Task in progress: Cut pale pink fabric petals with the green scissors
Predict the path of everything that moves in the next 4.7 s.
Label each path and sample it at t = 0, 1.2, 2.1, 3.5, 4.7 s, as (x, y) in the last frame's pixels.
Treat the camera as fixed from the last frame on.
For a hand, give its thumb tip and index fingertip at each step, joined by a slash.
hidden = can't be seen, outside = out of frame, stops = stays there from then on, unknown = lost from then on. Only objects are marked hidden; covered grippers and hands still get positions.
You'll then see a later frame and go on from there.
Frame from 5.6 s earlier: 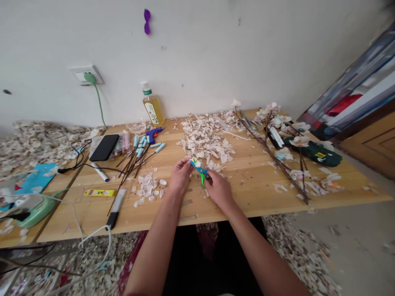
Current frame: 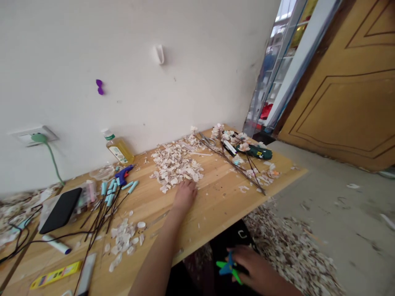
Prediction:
green and blue scissors: (228, 268) (194, 185) (195, 189) (179, 198) (179, 199)
pale pink fabric petal: hidden (185, 191) (184, 191) (167, 195) (166, 195)
left hand: (195, 189)/(197, 185) (186, 201)/(189, 190) (181, 195)/(176, 185) (170, 193)/(173, 193) (167, 195)/(167, 195)
right hand: (235, 277)/(228, 261) (188, 192)/(189, 188) (190, 193)/(191, 191) (186, 207)/(186, 205) (186, 208)/(186, 204)

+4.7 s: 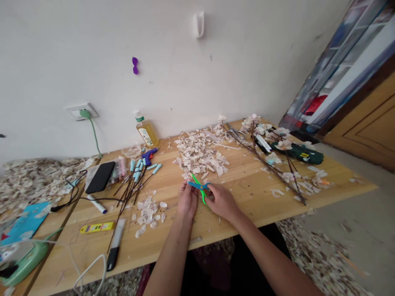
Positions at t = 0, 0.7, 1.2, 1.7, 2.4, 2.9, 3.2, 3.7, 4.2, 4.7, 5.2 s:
green and blue scissors: (201, 187) (207, 181) hidden hidden (201, 191) stops
right hand: (207, 198)/(207, 194) (212, 190)/(212, 187) unknown

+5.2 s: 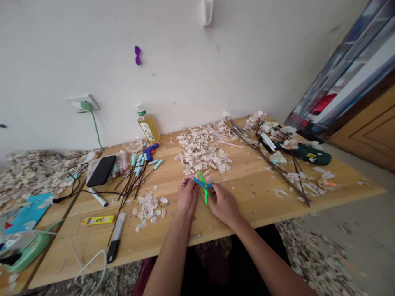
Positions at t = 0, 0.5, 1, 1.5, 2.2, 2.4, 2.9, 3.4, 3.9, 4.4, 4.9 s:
left hand: (194, 178)/(192, 178) (192, 176)/(191, 175) (196, 179)/(193, 178) (199, 179)/(199, 181) (199, 179)/(198, 180) stops

